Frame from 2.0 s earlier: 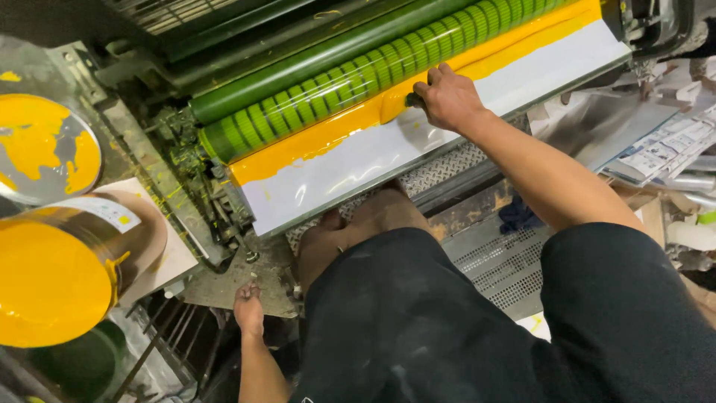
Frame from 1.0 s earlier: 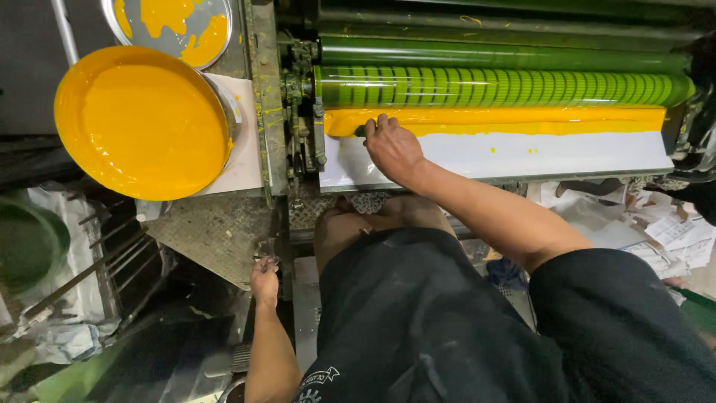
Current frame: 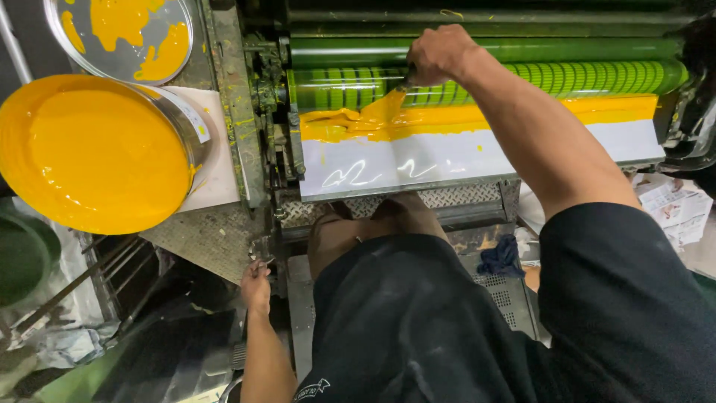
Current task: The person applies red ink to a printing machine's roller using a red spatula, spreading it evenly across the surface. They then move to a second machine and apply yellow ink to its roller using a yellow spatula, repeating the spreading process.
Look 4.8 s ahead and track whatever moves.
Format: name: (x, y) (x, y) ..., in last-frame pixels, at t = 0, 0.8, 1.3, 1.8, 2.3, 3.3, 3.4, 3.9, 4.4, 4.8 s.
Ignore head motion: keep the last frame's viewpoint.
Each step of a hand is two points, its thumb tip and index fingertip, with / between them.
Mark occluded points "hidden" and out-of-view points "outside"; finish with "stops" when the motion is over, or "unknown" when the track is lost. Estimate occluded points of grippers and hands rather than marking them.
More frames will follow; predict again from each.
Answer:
ink spatula with dark handle: (396, 94) (344, 121) (401, 117) (474, 114) (532, 113) hidden hidden (662, 105) (615, 91) (692, 112)
left hand: (262, 263)/(260, 259) (266, 260)/(266, 257) (265, 257)/(267, 254) (271, 251)/(270, 249) (287, 233)/(288, 235) (345, 221)/(345, 223) (342, 222)/(342, 223) (346, 217)/(346, 220) (354, 213)/(348, 212) (350, 223)/(348, 226)
right hand: (410, 86)/(417, 73) (352, 106)/(349, 101) (409, 105)/(408, 104) (479, 98)/(478, 99) (542, 97)/(540, 96) (643, 90)/(640, 92) (653, 89)/(650, 91) (682, 94)/(685, 96) (644, 71)/(645, 69) (711, 126)/(711, 119)

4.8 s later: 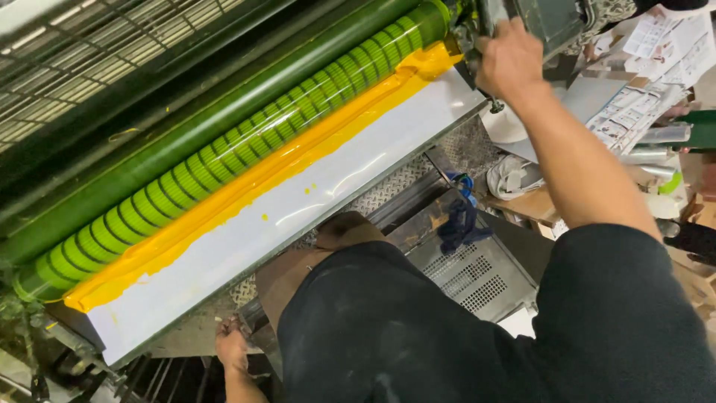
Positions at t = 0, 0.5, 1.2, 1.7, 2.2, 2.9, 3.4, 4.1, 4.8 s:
ink spatula with dark handle: (459, 57) (447, 53) (410, 50) (449, 49) (403, 80) (297, 154) (221, 213) (152, 222) (162, 189)
left hand: (233, 316)/(237, 316) (214, 305)/(215, 311) (235, 318)/(236, 317) (223, 307)/(220, 311) (232, 316)/(232, 316) (194, 343)/(199, 342) (183, 355)/(188, 359) (167, 390)/(172, 390) (187, 383)/(184, 376)
right hand: (484, 62)/(481, 54) (463, 58)/(463, 51) (417, 31)/(423, 21) (467, 47)/(463, 36) (416, 83)/(413, 70) (316, 152)/(315, 146) (235, 213)/(240, 204) (145, 223)/(157, 199) (162, 185)/(170, 157)

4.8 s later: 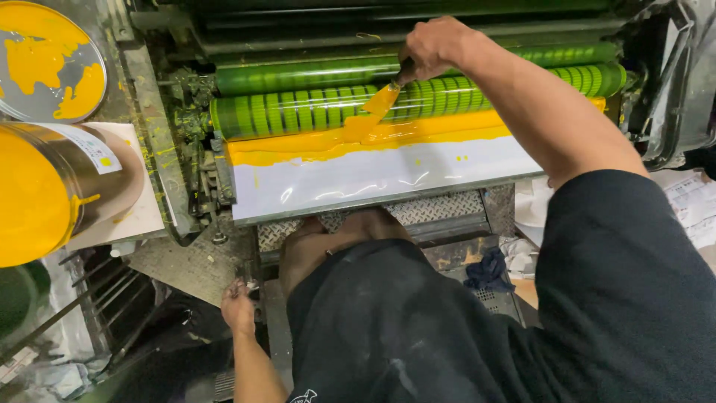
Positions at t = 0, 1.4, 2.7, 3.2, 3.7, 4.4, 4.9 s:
ink spatula with dark handle: (390, 91) (270, 170) (351, 134) (411, 126) (466, 113) (523, 96) (608, 86)
left hand: (242, 284)/(239, 277) (255, 285)/(251, 283) (227, 275)/(226, 275) (239, 271)/(239, 270) (264, 253)/(266, 255) (299, 250)/(299, 252) (301, 237)/(302, 241)
right hand: (402, 86)/(412, 69) (299, 179)/(285, 162) (359, 124)/(355, 117) (424, 114)/(421, 108) (480, 100)/(480, 93) (533, 70)/(537, 70) (626, 87)/(624, 70)

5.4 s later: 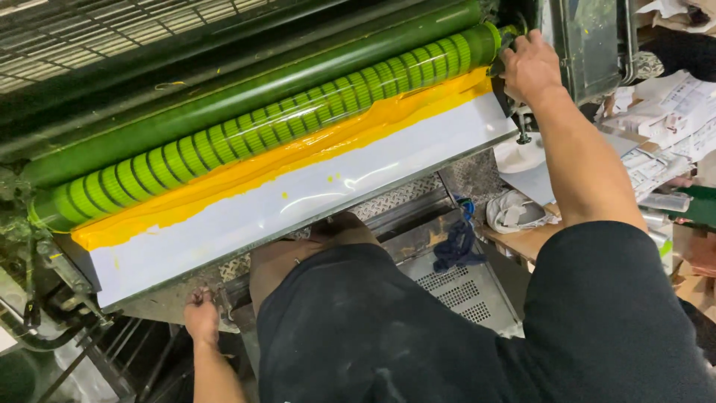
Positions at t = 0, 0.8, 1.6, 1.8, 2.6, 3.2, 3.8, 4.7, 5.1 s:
ink spatula with dark handle: (490, 73) (368, 114) (359, 107) (397, 93) (385, 125) (229, 190) (170, 172) (158, 169) (63, 189)
left hand: (206, 286)/(206, 286) (195, 296)/(196, 299) (201, 324)/(203, 322) (200, 309)/(202, 310) (206, 288)/(205, 294) (177, 333)/(181, 337) (182, 347)/(187, 344) (195, 322)/(195, 318) (145, 340)/(140, 338)
right hand: (504, 75)/(507, 59) (383, 109)/(383, 99) (356, 104)/(369, 85) (395, 89)/(410, 71) (403, 130)/(400, 115) (239, 194)/(245, 181) (162, 168)/(166, 139) (178, 145)/(161, 140) (89, 198)/(82, 168)

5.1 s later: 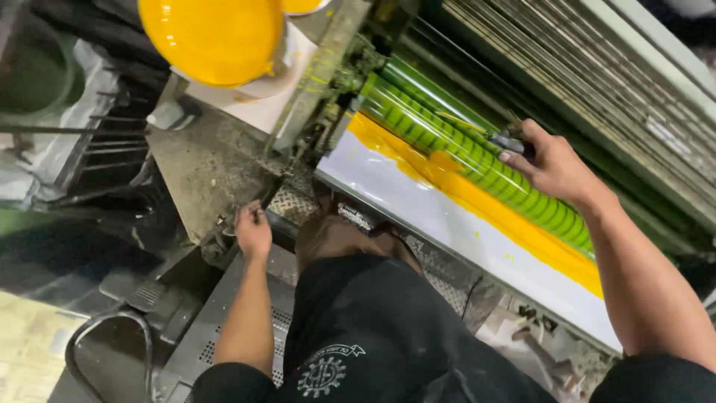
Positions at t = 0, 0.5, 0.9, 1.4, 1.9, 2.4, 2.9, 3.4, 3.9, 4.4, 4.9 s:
ink spatula with dark handle: (481, 134) outside outside (267, 22) (261, 69) (237, 26) (253, 48) (244, 34) (259, 40) (473, 215) (609, 302)
left hand: (259, 210)/(256, 204) (233, 176)/(227, 168) (222, 192)/(217, 186) (223, 187)/(219, 181) (223, 177)/(220, 172) (223, 183)/(221, 177) (226, 185)/(224, 178) (231, 186)/(228, 180) (232, 190)/(231, 183) (261, 192)/(260, 186) (291, 199)/(287, 203)
right hand: (501, 159)/(505, 139) outside outside (279, 7)/outside (283, 71)/(307, 78) (282, 43)/(280, 11) (289, 55)/(280, 94) (278, 59)/(281, 33) (293, 48)/(286, 78) (487, 235)/(484, 233) (616, 311)/(605, 318)

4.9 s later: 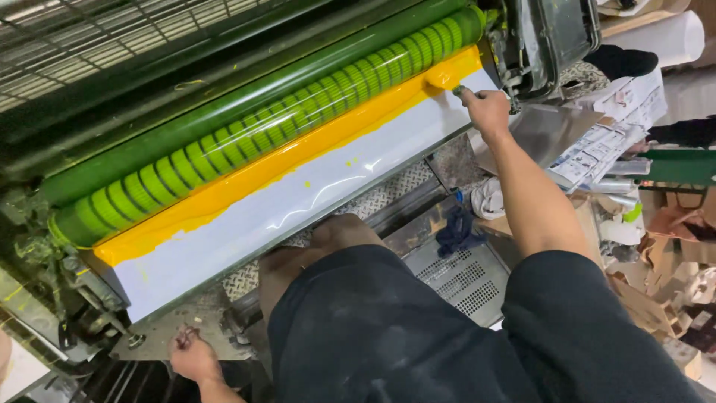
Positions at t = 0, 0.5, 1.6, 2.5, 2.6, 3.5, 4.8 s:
ink spatula with dark handle: (454, 86) (429, 61) (382, 58) outside outside outside outside
left hand: (188, 326)/(190, 331) (213, 329)/(210, 328) (224, 326)/(221, 324) (62, 395)/(47, 396) (43, 402)/outside outside (93, 402)/outside
right hand: (464, 89)/(468, 99) (443, 48)/(442, 46) (384, 34)/(392, 30) outside outside outside outside

